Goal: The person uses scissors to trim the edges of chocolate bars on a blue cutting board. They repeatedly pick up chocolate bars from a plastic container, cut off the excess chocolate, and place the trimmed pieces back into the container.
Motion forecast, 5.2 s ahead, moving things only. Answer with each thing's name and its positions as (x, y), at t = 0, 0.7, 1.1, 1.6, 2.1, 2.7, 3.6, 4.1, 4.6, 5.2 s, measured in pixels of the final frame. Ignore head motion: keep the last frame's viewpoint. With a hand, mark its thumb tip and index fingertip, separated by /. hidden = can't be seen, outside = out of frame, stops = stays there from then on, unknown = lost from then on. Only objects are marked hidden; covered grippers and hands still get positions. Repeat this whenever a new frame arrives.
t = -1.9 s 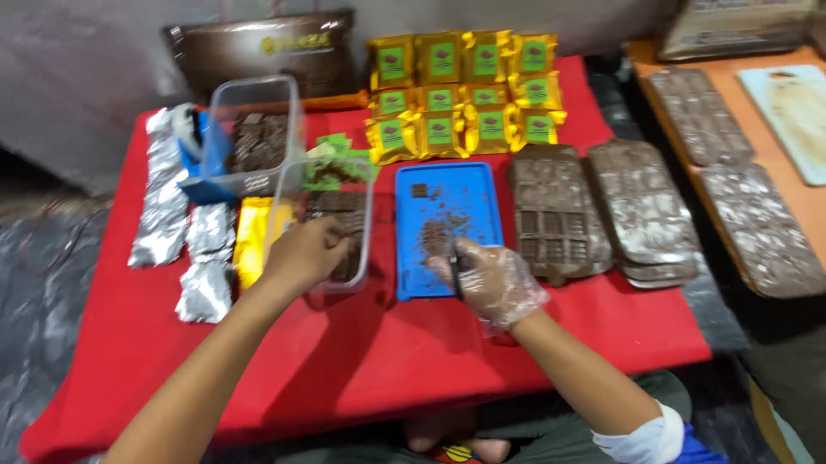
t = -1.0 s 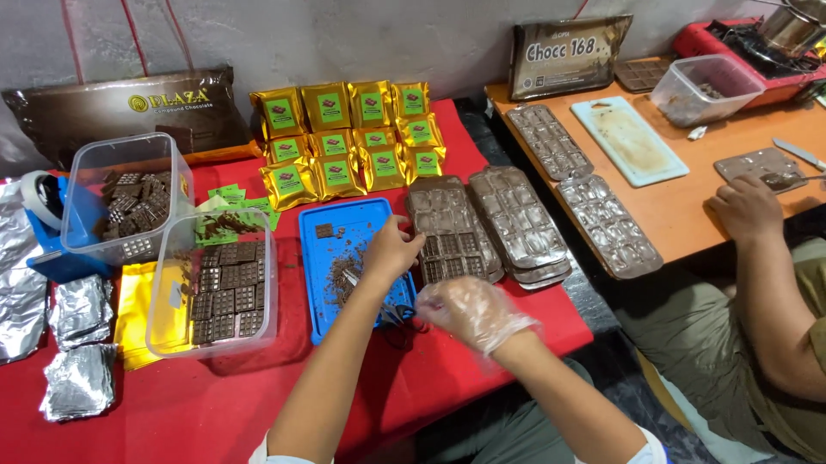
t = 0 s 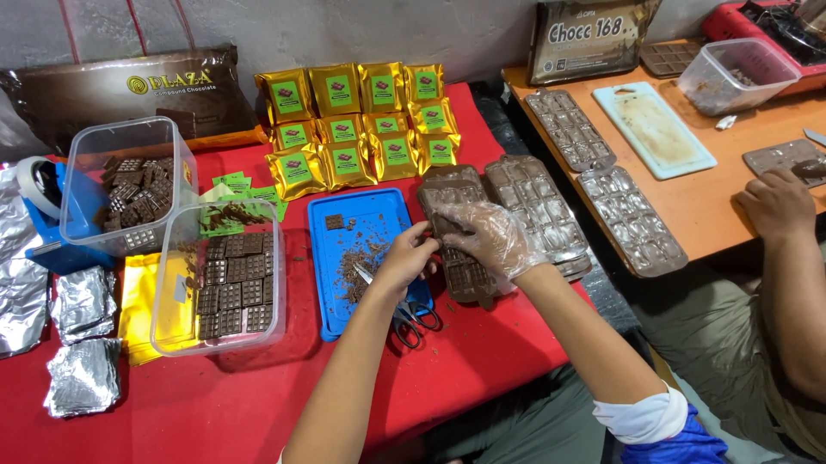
black-handled scissors: (398, 307) (398, 307) (398, 307) (398, 307) (398, 307) (398, 307) (398, 307) (398, 307) (405, 298) (388, 270)
small chocolate bar: hidden hidden hidden hidden hidden hidden (411, 233) (355, 236) (341, 233) (340, 237)
left hand: (437, 243)/(437, 226) (435, 242)/(432, 224) (434, 245)/(438, 233) (433, 244)/(436, 228) (433, 243)/(429, 226) (431, 242)/(432, 224) (420, 243)/(423, 226) (347, 239)/(346, 231) (334, 236)/(333, 232) (333, 239)/(334, 240)
right hand: (439, 240)/(441, 213) (443, 242)/(442, 210) (438, 245)/(443, 208) (439, 244)/(441, 209) (439, 243)/(442, 211) (440, 235)/(439, 212) (441, 220)/(441, 214) (382, 313)/(388, 284) (406, 332)/(410, 307) (359, 296)/(362, 280)

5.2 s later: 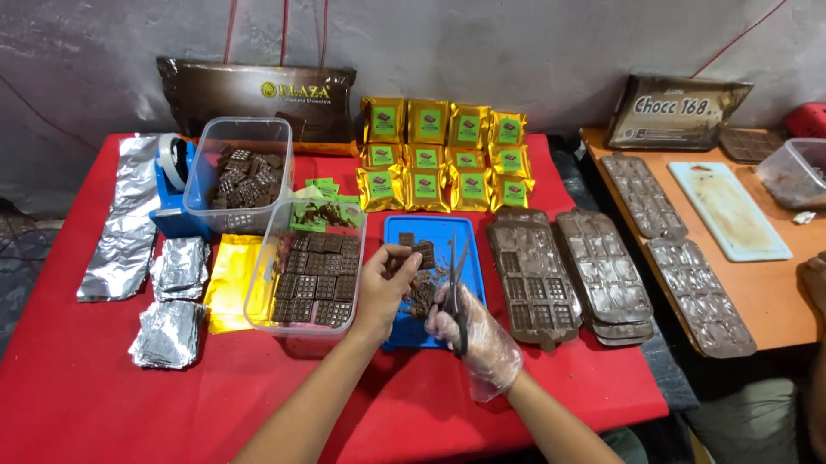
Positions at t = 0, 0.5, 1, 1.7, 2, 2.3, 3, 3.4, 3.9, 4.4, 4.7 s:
small chocolate bar: (422, 255) (445, 253) (438, 259) (439, 262) (440, 262) (441, 262) (429, 253) (434, 259) stops
left hand: (417, 256)/(415, 256) (444, 251)/(435, 246) (434, 256)/(426, 258) (437, 259)/(427, 261) (438, 259)/(429, 262) (439, 260)/(428, 262) (428, 255)/(426, 262) (433, 261)/(424, 267) (437, 264)/(434, 270) stops
right hand: (435, 314)/(435, 299) (426, 321)/(427, 311) (426, 329)/(435, 323) (424, 328)/(434, 322) (424, 325)/(434, 325) (424, 323)/(436, 326) (439, 313)/(444, 319) (440, 324)/(442, 326) (428, 328)/(435, 336) (425, 325)/(437, 329) (422, 323)/(436, 331)

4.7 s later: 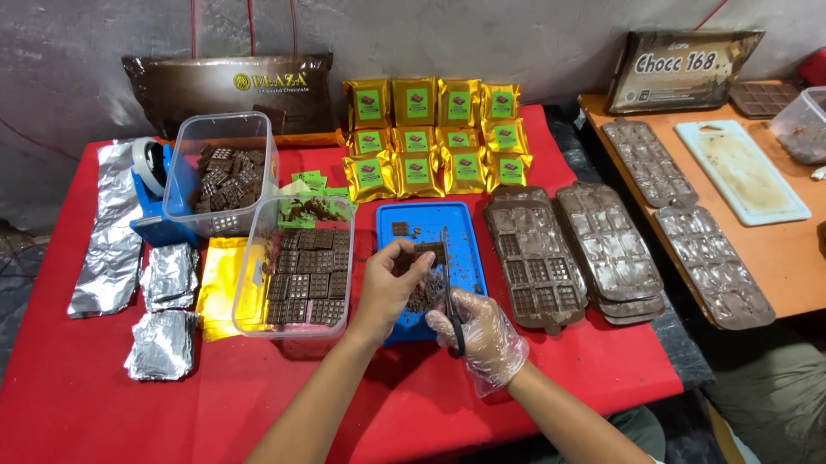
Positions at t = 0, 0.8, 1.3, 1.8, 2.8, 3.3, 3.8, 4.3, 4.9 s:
small chocolate bar: (430, 254) (426, 251) (417, 242) (429, 251) (432, 253) (431, 252) (422, 250) (423, 251) (428, 257)
left hand: (433, 254)/(430, 262) (426, 251)/(424, 245) (422, 246)/(422, 243) (427, 249)/(425, 255) (430, 254)/(426, 256) (430, 254)/(424, 253) (425, 246)/(425, 249) (426, 251)/(424, 258) (430, 258)/(426, 265)

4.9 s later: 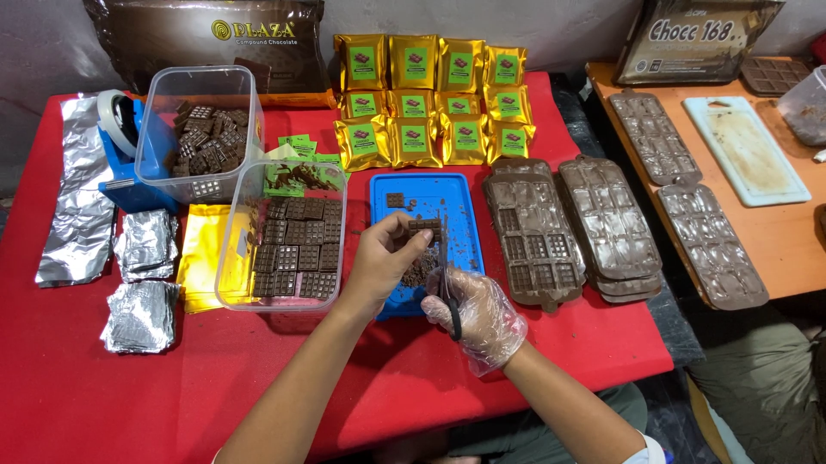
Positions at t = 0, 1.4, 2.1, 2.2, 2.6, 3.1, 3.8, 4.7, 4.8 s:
left hand: (428, 232)/(424, 240) (430, 231)/(425, 237) (417, 224)/(418, 221) (418, 223)/(419, 220) (422, 226)/(420, 221) (427, 231)/(422, 226) (428, 230)/(423, 228) (420, 227)/(420, 224) (416, 226)/(417, 224)

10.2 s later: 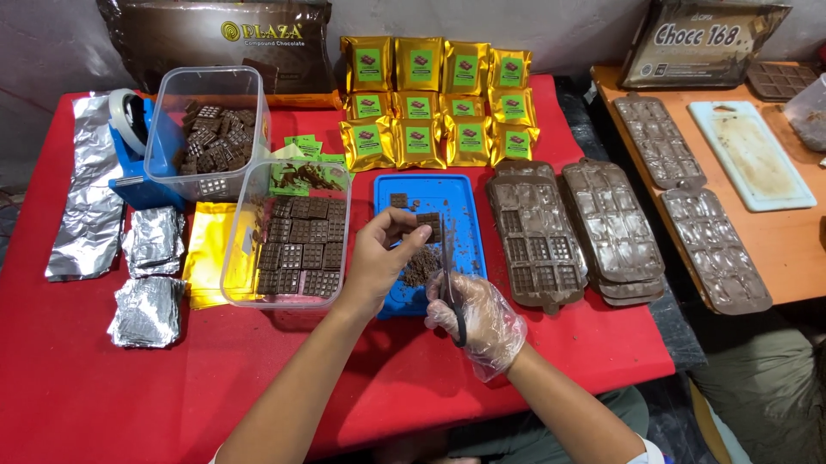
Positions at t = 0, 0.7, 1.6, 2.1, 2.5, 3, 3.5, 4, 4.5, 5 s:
right hand: (412, 312)/(423, 312) (416, 307)/(429, 313) (415, 297)/(433, 303) (421, 306)/(430, 308) (416, 305)/(429, 315) (413, 305)/(429, 317) (413, 301)/(433, 311) (417, 293)/(431, 299) (419, 307)/(429, 307) (417, 304)/(427, 308)

